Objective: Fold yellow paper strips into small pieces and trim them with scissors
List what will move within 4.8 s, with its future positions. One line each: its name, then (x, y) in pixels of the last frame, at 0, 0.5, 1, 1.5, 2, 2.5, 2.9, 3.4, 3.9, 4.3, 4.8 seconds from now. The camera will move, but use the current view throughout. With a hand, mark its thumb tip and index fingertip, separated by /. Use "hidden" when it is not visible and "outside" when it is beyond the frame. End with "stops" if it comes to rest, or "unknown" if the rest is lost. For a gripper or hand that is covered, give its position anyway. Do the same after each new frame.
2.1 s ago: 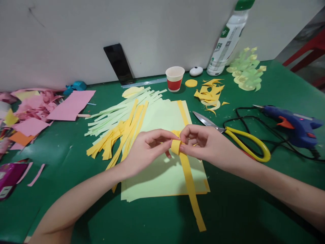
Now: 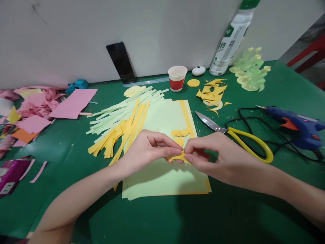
long yellow paper strip: (181, 157) (184, 153) (181, 155) (183, 145) (183, 158) (180, 157) (185, 166) (183, 155) (182, 155) (181, 151) (181, 156)
left hand: (183, 152)/(184, 153) (185, 148)/(183, 150) (183, 149)/(181, 153) (182, 144)/(182, 149) (186, 148)/(184, 149) (181, 150)/(179, 150) (189, 160)/(185, 163) (192, 165)/(185, 162) (189, 160)/(178, 172) (186, 155)/(182, 166) (180, 150)/(180, 167)
right hand: (191, 158)/(199, 168) (188, 153)/(192, 164) (185, 155)/(192, 169) (187, 144)/(189, 159) (185, 151)/(192, 165) (183, 155)/(192, 171) (184, 156)/(197, 166) (183, 152)/(204, 165) (185, 152)/(197, 167) (180, 155)/(189, 172) (186, 150)/(193, 173)

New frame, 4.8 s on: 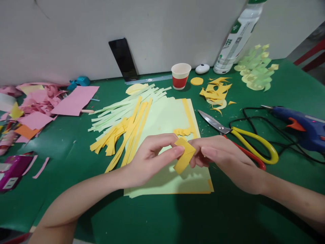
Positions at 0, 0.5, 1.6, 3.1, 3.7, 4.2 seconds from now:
long yellow paper strip: (186, 155) (186, 163) (189, 161) (186, 161) (187, 157) (187, 165)
left hand: (185, 148)/(184, 166) (186, 147)/(175, 166) (191, 159)/(184, 168) (185, 166)/(177, 172) (185, 158)/(178, 172) (189, 157)/(180, 165)
right hand: (192, 149)/(198, 172) (186, 153)/(207, 172) (188, 159)/(215, 175) (184, 159)/(213, 170) (184, 158)/(203, 171) (184, 156)/(208, 166)

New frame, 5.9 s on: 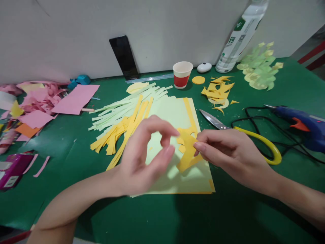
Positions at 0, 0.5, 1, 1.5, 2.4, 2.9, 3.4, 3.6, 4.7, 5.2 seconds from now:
long yellow paper strip: (189, 149) (193, 149) (203, 151) (173, 154) (161, 145) (161, 136) (180, 129) (179, 131) (181, 137) (174, 134)
right hand: (193, 145)/(200, 161) (198, 144)/(211, 163) (199, 143)/(212, 163) (190, 147)/(197, 161) (186, 150)/(199, 172) (191, 134)/(190, 156) (189, 144)/(197, 154) (191, 145)/(192, 155) (190, 154)/(204, 168) (192, 152)/(194, 175)

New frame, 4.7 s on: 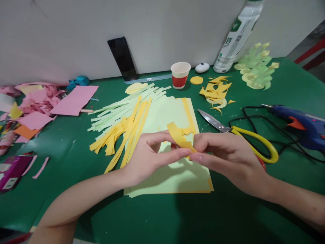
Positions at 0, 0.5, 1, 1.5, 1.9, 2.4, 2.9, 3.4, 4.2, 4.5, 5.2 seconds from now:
long yellow paper strip: (179, 137) (171, 134) (198, 141) (195, 133) (200, 131) (196, 137) (196, 139) (196, 128) (183, 133) (167, 133) (163, 138)
left hand: (190, 153)/(191, 152) (186, 150)/(190, 147) (185, 156)/(201, 156) (188, 149)/(191, 145) (187, 144)/(186, 155) (191, 157)/(191, 173) (187, 156)/(182, 177) (182, 148)/(176, 170) (187, 149)/(187, 154) (185, 145)/(185, 148) (186, 143)/(183, 144)
right hand: (188, 153)/(201, 167) (190, 151)/(192, 174) (191, 154)/(218, 167) (191, 152)/(201, 165) (193, 143)/(206, 165) (190, 151)/(191, 171) (185, 156)/(195, 174) (199, 148)/(191, 159) (190, 147)/(190, 156) (192, 143)/(193, 154) (192, 149)/(187, 147)

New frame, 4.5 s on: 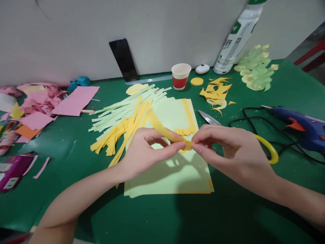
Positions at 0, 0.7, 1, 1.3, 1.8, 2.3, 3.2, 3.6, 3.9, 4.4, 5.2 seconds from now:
long yellow paper strip: (168, 134) (164, 139) (169, 140) (170, 140) (171, 132) (216, 128) (198, 134) (198, 135) (197, 135) (195, 133) (215, 109)
left hand: (186, 146)/(185, 148) (186, 143)/(184, 145) (185, 146)/(184, 146) (187, 146)/(183, 147) (186, 144)/(186, 142) (184, 152)/(191, 154) (187, 150)/(192, 152) (192, 157)/(189, 162) (191, 157)/(191, 169) (187, 150)/(190, 155) (185, 145)/(190, 147)
right hand: (192, 144)/(194, 154) (193, 150)/(187, 148) (193, 148)/(189, 154) (190, 147)/(195, 157) (186, 147)/(191, 166) (190, 148)/(209, 168) (193, 142)/(200, 157) (194, 147)/(200, 161) (190, 149)/(197, 163) (188, 151)/(200, 163) (187, 145)/(195, 156)

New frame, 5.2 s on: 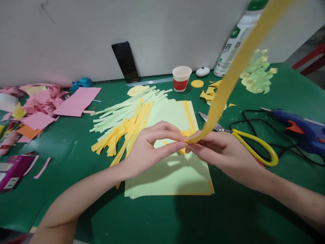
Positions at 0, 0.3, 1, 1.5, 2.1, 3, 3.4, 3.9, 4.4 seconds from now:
long yellow paper strip: (216, 112) (190, 122) (165, 135) (167, 137) (164, 133) (213, 167) (218, 123) (217, 124) (200, 128)
left hand: (186, 146)/(191, 149) (189, 149)/(192, 151) (186, 148)/(193, 147) (186, 148)/(189, 151) (179, 142)/(184, 149) (183, 148)/(190, 152) (187, 148)/(191, 143) (190, 151)/(182, 162) (180, 146)/(195, 152)
right hand: (188, 146)/(196, 157) (188, 147)/(201, 165) (191, 148)/(200, 165) (190, 152)/(201, 169) (190, 152)/(199, 171) (185, 145)/(201, 164) (193, 144)/(208, 163) (192, 145)/(198, 164) (190, 152)/(195, 165)

